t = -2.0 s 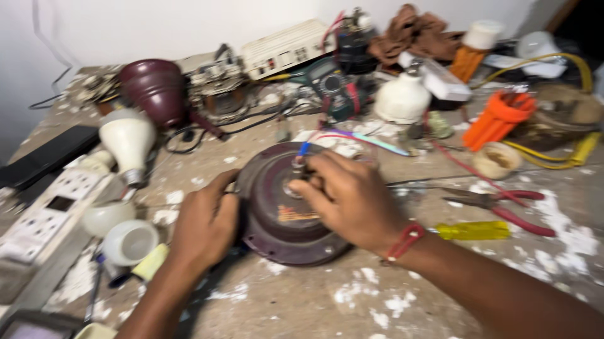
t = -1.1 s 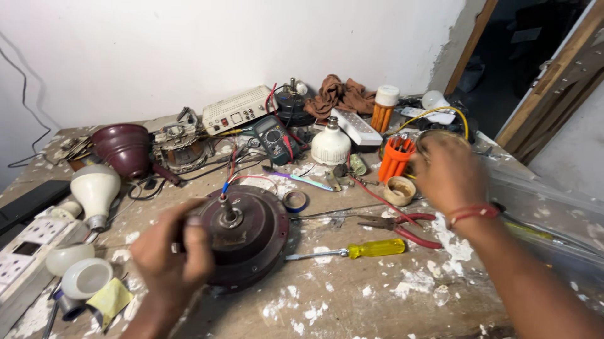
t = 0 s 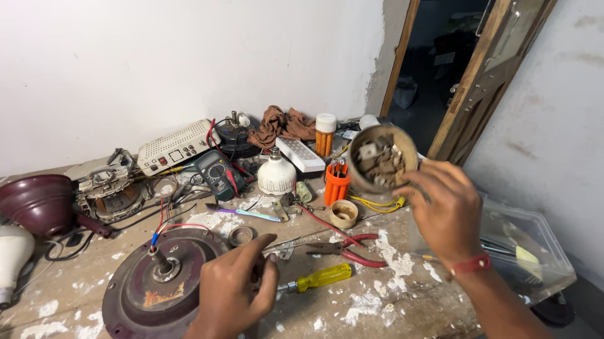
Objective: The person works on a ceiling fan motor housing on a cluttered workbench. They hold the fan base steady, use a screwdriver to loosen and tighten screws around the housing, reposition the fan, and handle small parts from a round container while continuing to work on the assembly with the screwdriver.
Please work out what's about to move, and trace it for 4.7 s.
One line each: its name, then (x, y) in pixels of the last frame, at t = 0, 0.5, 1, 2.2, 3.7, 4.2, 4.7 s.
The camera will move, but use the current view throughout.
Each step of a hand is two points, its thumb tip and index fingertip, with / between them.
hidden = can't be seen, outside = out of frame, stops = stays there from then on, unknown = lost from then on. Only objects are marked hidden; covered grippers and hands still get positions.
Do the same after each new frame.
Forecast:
round tin of small parts: (382, 160) (286, 305) (265, 333) (267, 331) (265, 333) (263, 332) outside
left hand: (271, 260)/(272, 237) (228, 300)/(234, 287) (224, 336)/(228, 330) (232, 337)/(230, 327) (236, 336)/(230, 328) (235, 332)/(229, 323) (235, 327)/(233, 315)
right hand: (401, 191)/(408, 177) (340, 320)/(326, 306) (333, 326)/(308, 316) (316, 316)/(303, 301) (307, 308)/(285, 307) (293, 310)/(291, 297) (308, 296)/(300, 277)

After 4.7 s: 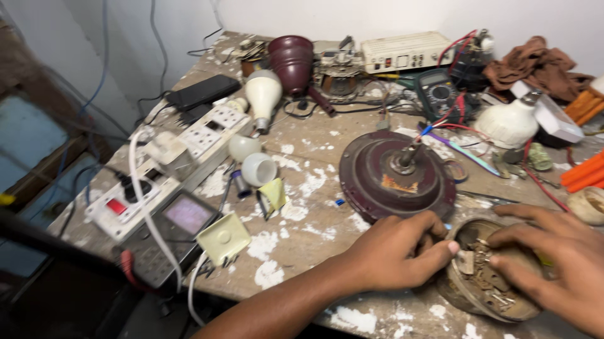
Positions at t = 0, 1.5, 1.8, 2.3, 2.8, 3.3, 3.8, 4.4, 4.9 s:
round tin of small parts: (489, 271) (417, 282) stops
pale yellow square plastic lid: (224, 238) (224, 238) (224, 238) (224, 238) (241, 236) (269, 233) hidden hidden hidden
small metal screw: hidden hidden (254, 249) hidden hidden hidden (316, 216) (318, 219) (312, 217)
left hand: (454, 250)/(438, 237) (220, 275)/(210, 258) (225, 269)/(214, 252) (226, 250)/(223, 255) (238, 246)/(233, 254) (262, 237)/(257, 243) (308, 218)/(309, 199) (306, 222)/(307, 215) (304, 221)/(306, 212)
right hand: (500, 264)/(496, 242) (256, 252)/(259, 240) (260, 252)/(260, 238) (261, 254)/(253, 245) (273, 255)/(269, 242) (309, 238)/(305, 231) (339, 213)/(329, 207) (334, 219)/(326, 209) (326, 224)/(321, 208)

